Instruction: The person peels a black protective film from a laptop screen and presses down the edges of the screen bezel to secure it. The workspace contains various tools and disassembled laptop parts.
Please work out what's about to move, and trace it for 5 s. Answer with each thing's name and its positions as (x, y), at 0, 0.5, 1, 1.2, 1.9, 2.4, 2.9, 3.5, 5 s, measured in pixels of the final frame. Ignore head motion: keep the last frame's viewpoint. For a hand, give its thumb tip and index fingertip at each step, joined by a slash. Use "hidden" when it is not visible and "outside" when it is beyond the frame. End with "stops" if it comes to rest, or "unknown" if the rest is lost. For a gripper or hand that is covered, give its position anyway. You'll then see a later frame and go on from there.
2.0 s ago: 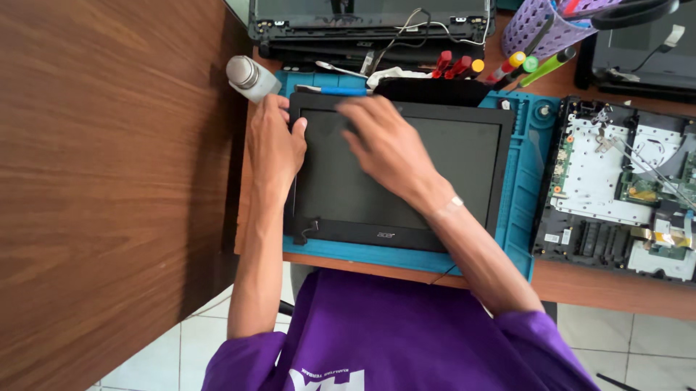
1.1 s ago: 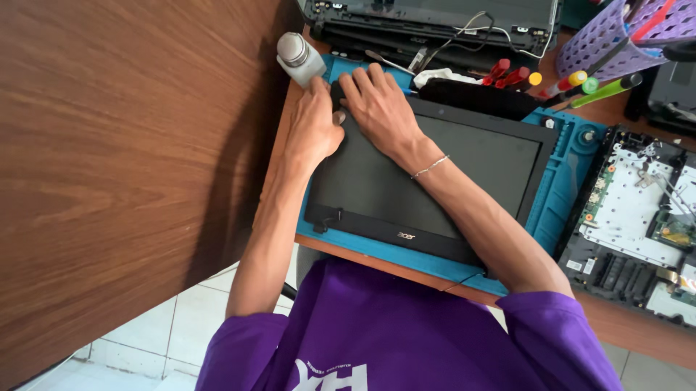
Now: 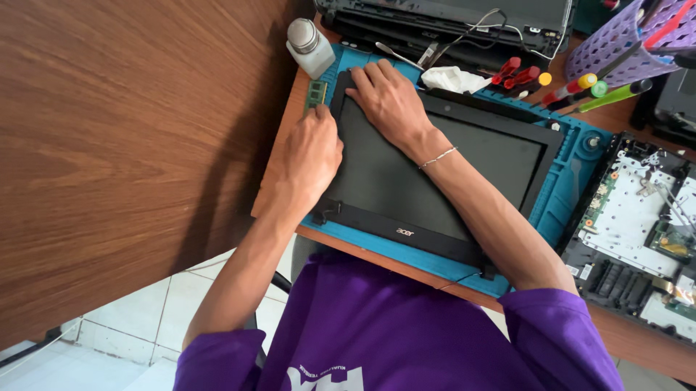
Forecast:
left hand: (336, 136)/(324, 118) (344, 133)/(330, 111) (339, 132)/(331, 104) (343, 130)/(331, 104) (338, 136)/(327, 110) (348, 132)/(331, 104) (352, 128)/(339, 102) (342, 139)/(329, 115) (343, 171)/(330, 142)
right hand: (350, 94)/(358, 77) (350, 94)/(359, 80) (348, 95)/(358, 80) (349, 95)/(359, 81) (348, 94)/(359, 80) (348, 95)/(358, 76) (358, 92)/(371, 76) (358, 89)/(370, 67) (358, 92)/(367, 70)

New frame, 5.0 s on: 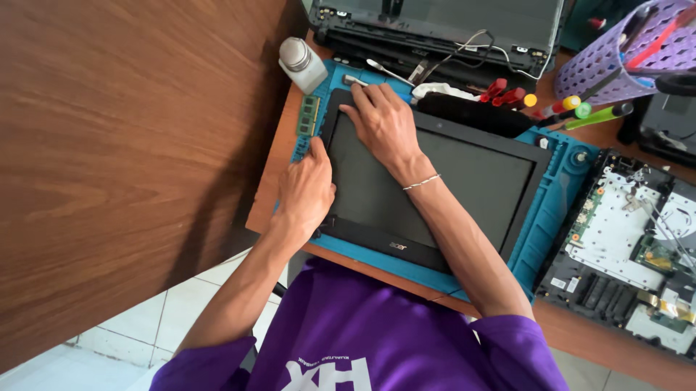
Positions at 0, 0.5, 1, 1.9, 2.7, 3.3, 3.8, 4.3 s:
black Acer screen bezel: (426, 184) (428, 184) (424, 182) (425, 182) (425, 189) (424, 190) (426, 193) (435, 196)
left hand: (331, 183)/(317, 155) (324, 169)/(319, 153) (322, 199)/(308, 176) (323, 198)/(306, 174) (318, 185)/(305, 188) (319, 184)/(307, 188) (369, 261)/(371, 226) (368, 252)/(360, 227)
right hand: (344, 107)/(353, 85) (348, 107)/(359, 85) (344, 107)/(354, 86) (358, 152)/(358, 125) (377, 263)/(384, 231) (420, 272)/(433, 242) (411, 273)/(431, 254) (368, 262)/(390, 244)

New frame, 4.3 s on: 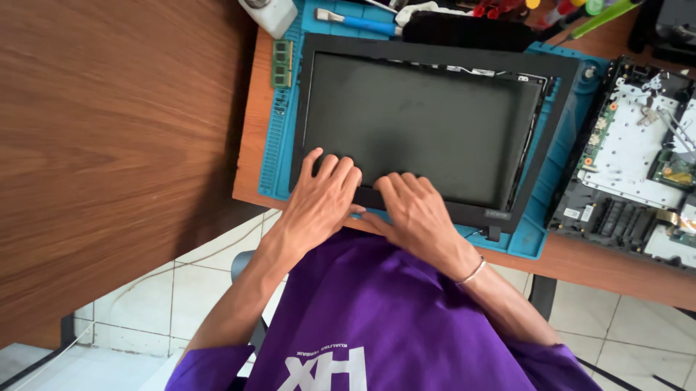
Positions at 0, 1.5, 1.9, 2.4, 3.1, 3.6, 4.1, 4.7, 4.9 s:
black Acer screen bezel: (428, 135) (415, 131) (420, 128) (414, 129) (411, 129) (405, 131) (417, 133) stops
left hand: (363, 207)/(351, 181) (342, 208)/(326, 174) (332, 203)/(315, 173) (310, 207)/(302, 180) (299, 212)/(291, 210) (291, 211)/(285, 188) (281, 208)/(290, 173) (288, 200)/(294, 171) (280, 199)/(291, 174)
right hand: (363, 216)/(385, 193) (354, 210)/(374, 187) (343, 206)/(361, 185) (333, 204)/(347, 185) (310, 202)/(326, 179) (299, 206)/(321, 182) (291, 208)/(321, 182) stops

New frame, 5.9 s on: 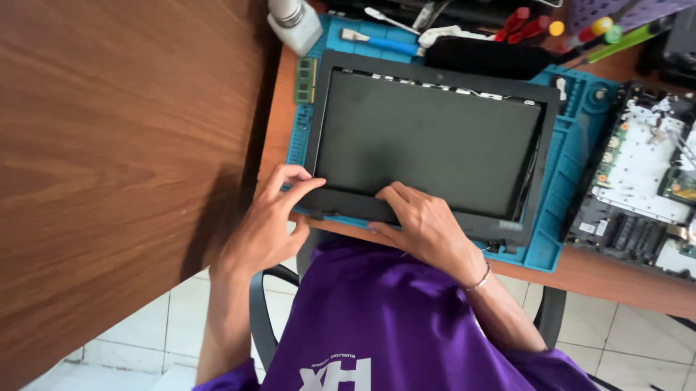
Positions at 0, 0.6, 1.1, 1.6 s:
black Acer screen bezel: (426, 148) (432, 151) (427, 155) (437, 157)
left hand: (300, 220)/(321, 183) (318, 167)/(326, 156) (311, 162)/(318, 150) (304, 154)/(301, 141)
right hand: (370, 227)/(383, 200) (417, 226)/(430, 195) (527, 213)/(542, 183) (542, 225)/(558, 202)

